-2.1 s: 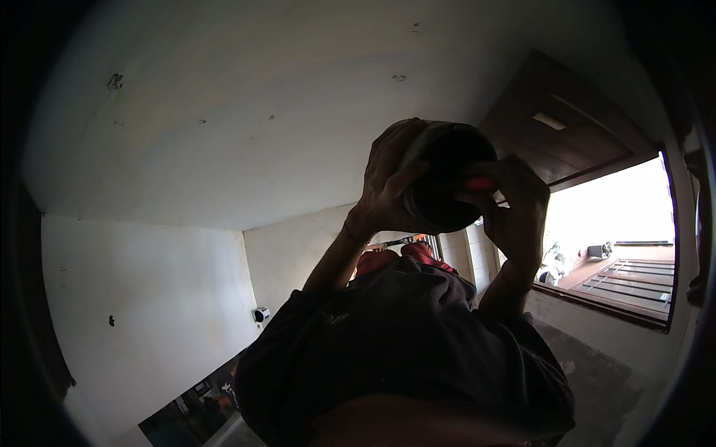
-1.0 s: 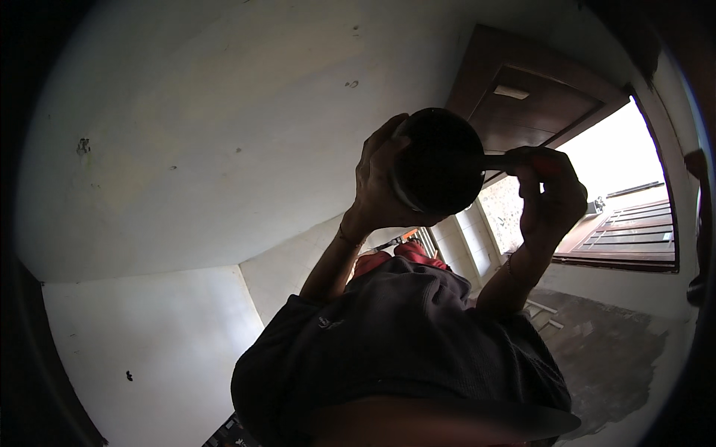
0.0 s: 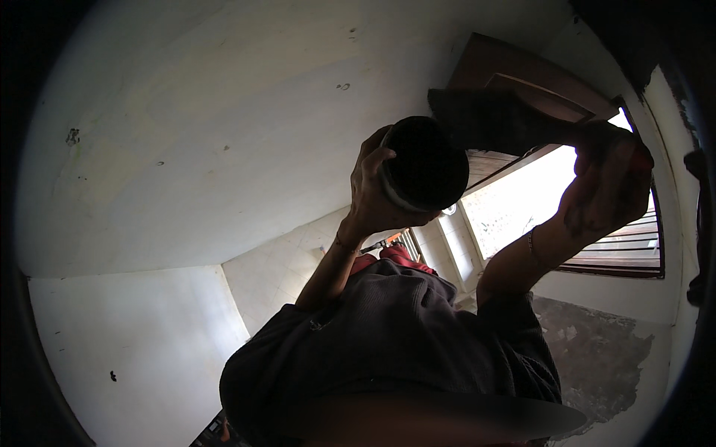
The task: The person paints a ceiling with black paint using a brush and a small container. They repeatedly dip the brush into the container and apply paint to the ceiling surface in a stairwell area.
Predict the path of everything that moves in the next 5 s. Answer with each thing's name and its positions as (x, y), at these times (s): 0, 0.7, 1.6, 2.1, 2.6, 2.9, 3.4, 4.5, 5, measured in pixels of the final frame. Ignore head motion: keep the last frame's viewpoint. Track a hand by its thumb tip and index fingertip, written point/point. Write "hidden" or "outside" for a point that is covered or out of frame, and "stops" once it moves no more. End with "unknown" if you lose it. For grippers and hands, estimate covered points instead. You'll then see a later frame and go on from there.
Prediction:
small round paint container: (423, 165) (423, 167) (421, 164) (421, 162) (426, 159) (427, 162) (431, 167) (446, 171) (442, 171)
wide paintbrush with red-tipped handle: (526, 126) (536, 122) (527, 120) (533, 120) (534, 123) (530, 127) (535, 133) (551, 140) (547, 138)
left hand: (438, 206)/(400, 147) (440, 209)/(400, 149) (439, 206)/(396, 147) (439, 206)/(394, 144) (444, 207)/(400, 144) (443, 209)/(399, 144) (450, 213)/(407, 149) (458, 215)/(426, 153) (456, 218)/(422, 152)
right hand: (607, 146)/(616, 125) (610, 145)/(628, 130) (611, 151)/(626, 115) (604, 141)/(622, 115) (604, 141)/(629, 122) (599, 144)/(621, 124) (609, 151)/(631, 133) (618, 161)/(642, 147) (621, 160)/(641, 146)

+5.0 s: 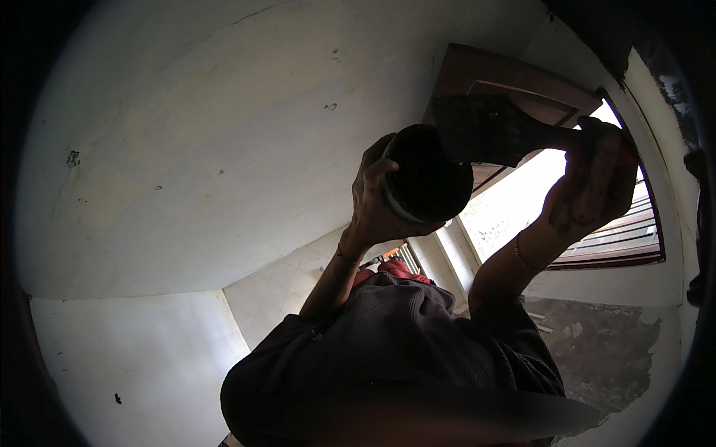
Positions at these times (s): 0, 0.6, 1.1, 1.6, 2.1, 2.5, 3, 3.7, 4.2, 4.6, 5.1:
small round paint container: (426, 175) (424, 174) (424, 174) (421, 173) (420, 174) (426, 172) (436, 172) (451, 183) (466, 188) (507, 212) (517, 229)
wide paintbrush with red-tipped handle: (518, 132) (527, 129) (542, 126) (541, 125) (539, 127) (482, 160) (487, 177) (513, 183) (515, 211) (543, 237) (545, 250)
left hand: (444, 219)/(404, 159) (443, 217)/(400, 157) (444, 218)/(401, 158) (441, 217)/(397, 157) (440, 216)/(395, 157) (444, 215)/(405, 153) (447, 213)/(416, 152) (455, 221)/(438, 162) (464, 223)/(461, 166) (493, 245)/(505, 190) (502, 259)/(518, 207)
right hand: (592, 140)/(609, 124) (585, 138)/(600, 120) (598, 136)/(608, 125) (595, 136)/(604, 123) (593, 136)/(603, 125) (547, 149)/(544, 145) (538, 171)/(539, 166) (565, 182)/(565, 176) (539, 225)/(548, 206) (560, 262)/(562, 254) (569, 270)/(569, 258)

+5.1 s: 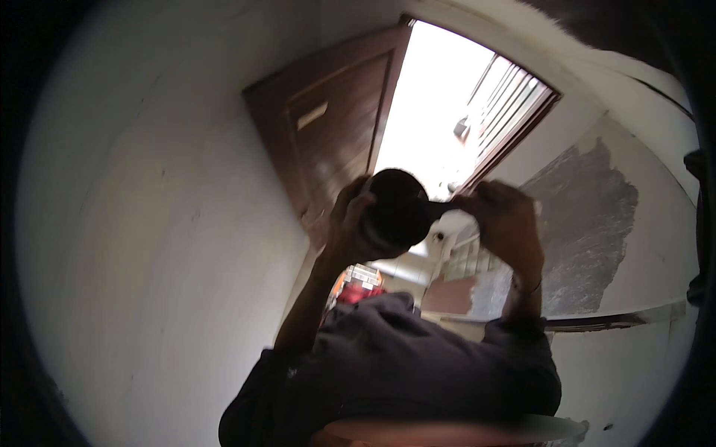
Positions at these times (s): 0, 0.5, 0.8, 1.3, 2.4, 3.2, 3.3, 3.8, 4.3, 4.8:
small round paint container: (394, 211) (390, 211) (389, 210) (393, 203) (426, 197) (421, 204) (420, 204) (417, 211) (415, 216) (405, 211)
wide paintbrush with red-tipped handle: (431, 210) (427, 210) (426, 200) (432, 195) (661, 153) (650, 106) (663, 126) (636, 101) (664, 97) (640, 93)
left hand: (405, 242)/(377, 196) (404, 245)/(374, 196) (401, 241)/(372, 195) (401, 239)/(372, 188) (425, 235)/(406, 175) (417, 238)/(401, 184) (415, 238)/(400, 185) (413, 240)/(398, 189) (410, 246)/(396, 196) (403, 250)/(380, 193)
right hand: (468, 206)/(460, 197) (466, 204)/(460, 193) (467, 210)/(461, 201) (466, 201)/(465, 196) (652, 193)/(658, 189) (639, 118)/(642, 120) (647, 134)/(649, 138) (630, 116)/(630, 119) (672, 113)/(670, 107) (648, 111)/(646, 112)

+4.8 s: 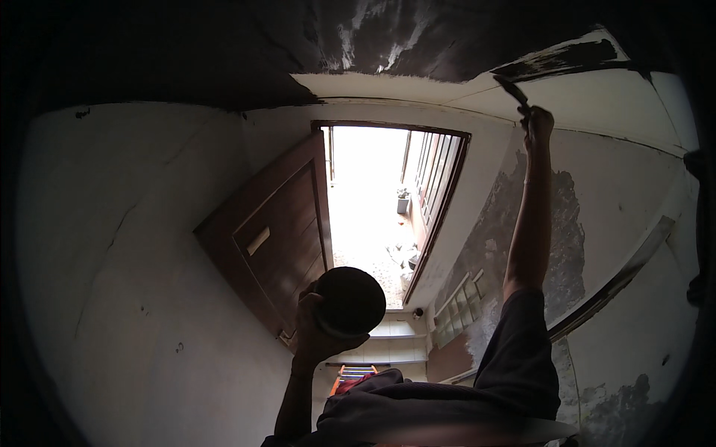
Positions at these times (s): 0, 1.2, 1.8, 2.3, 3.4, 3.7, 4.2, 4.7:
small round paint container: (349, 303) (345, 307) (336, 310) (343, 310) stops
wide paintbrush with red-tipped handle: (518, 95) (632, 99) (527, 95) (657, 113) (603, 80) (627, 94) (600, 81) (564, 76)
left hand: (361, 334)/(322, 295) (357, 339)/(317, 298) (352, 342)/(308, 302) (354, 343)/(315, 300) (357, 345)/(318, 298) (352, 342)/(315, 296) (355, 341)/(315, 299) (351, 343)/(310, 303)
right hand: (531, 105)/(530, 107) (614, 126)/(611, 116) (535, 114)/(526, 117) (655, 153)/(643, 139) (593, 107)/(576, 114) (614, 130)/(599, 133) (593, 108)/(580, 121) (567, 100)/(547, 113)

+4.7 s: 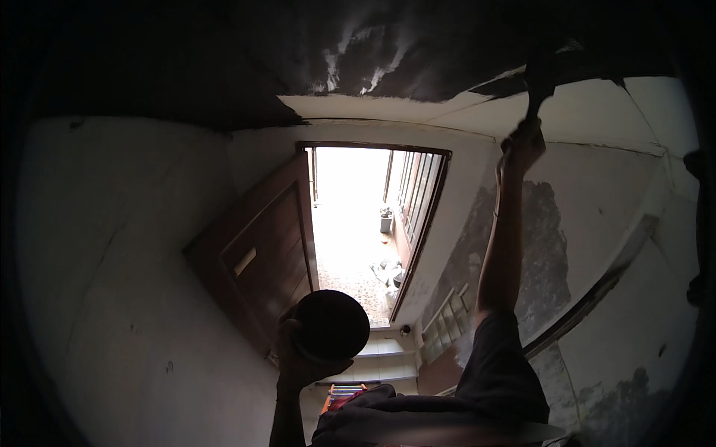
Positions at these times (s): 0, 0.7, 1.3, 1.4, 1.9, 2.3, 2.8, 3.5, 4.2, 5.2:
small round paint container: (331, 326) (331, 326) (326, 327) (325, 329) (321, 326) (324, 326) (318, 327) (319, 329) (316, 331) (313, 326)
wide paintbrush with red-tipped handle: (538, 92) (559, 87) (574, 96) (545, 88) (544, 95) (564, 94) (547, 104) (501, 95) (563, 96) (636, 105)
left hand: (341, 358)/(299, 320) (344, 361)/(299, 316) (338, 358)/(299, 318) (337, 357)/(298, 319) (335, 360)/(296, 320) (339, 360)/(298, 319) (337, 361)/(293, 319) (337, 363)/(288, 320) (336, 363)/(283, 322) (333, 359)/(282, 319)
right hand: (542, 114)/(523, 127) (556, 108)/(539, 125) (544, 119)/(572, 111) (525, 102)/(552, 91) (522, 107)/(548, 96) (539, 105)/(564, 100) (511, 126)/(533, 118) (508, 104)/(524, 112) (577, 125)/(579, 125) (632, 140)/(637, 140)

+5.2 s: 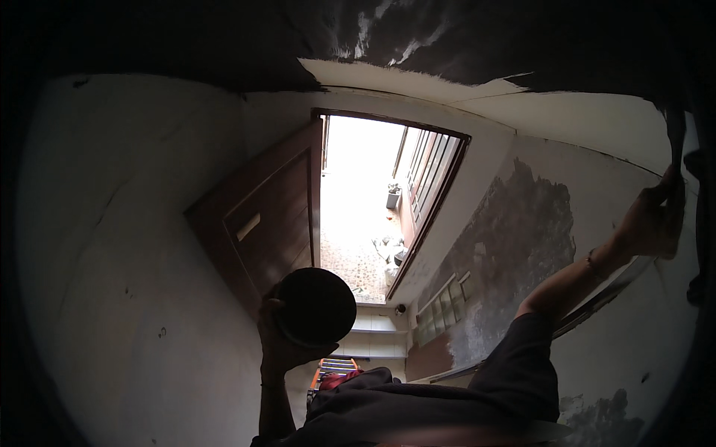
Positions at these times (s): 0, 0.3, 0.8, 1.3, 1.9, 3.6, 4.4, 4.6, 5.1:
small round paint container: (314, 308) (314, 308) (302, 306) (302, 306) (308, 303) (295, 301) (294, 309) (287, 311) (296, 311)
wide paintbrush with red-tipped handle: (676, 136) (598, 108) (493, 110) (529, 112) (530, 94) (530, 105) (487, 122) (494, 124) (506, 94)
left hand: (331, 344)/(282, 299) (330, 343)/(285, 299) (319, 338)/(275, 297) (318, 336)/(272, 296) (325, 339)/(277, 298) (316, 337)/(264, 292) (316, 341)/(265, 299) (310, 343)/(259, 304) (315, 341)/(270, 303)
right hand: (668, 170)/(670, 171) (566, 121)/(595, 115) (487, 128)/(493, 124) (539, 122)/(547, 130) (541, 105)/(546, 112) (543, 128)/(544, 126) (483, 136)/(493, 132) (492, 134)/(489, 139) (513, 109)/(512, 108)

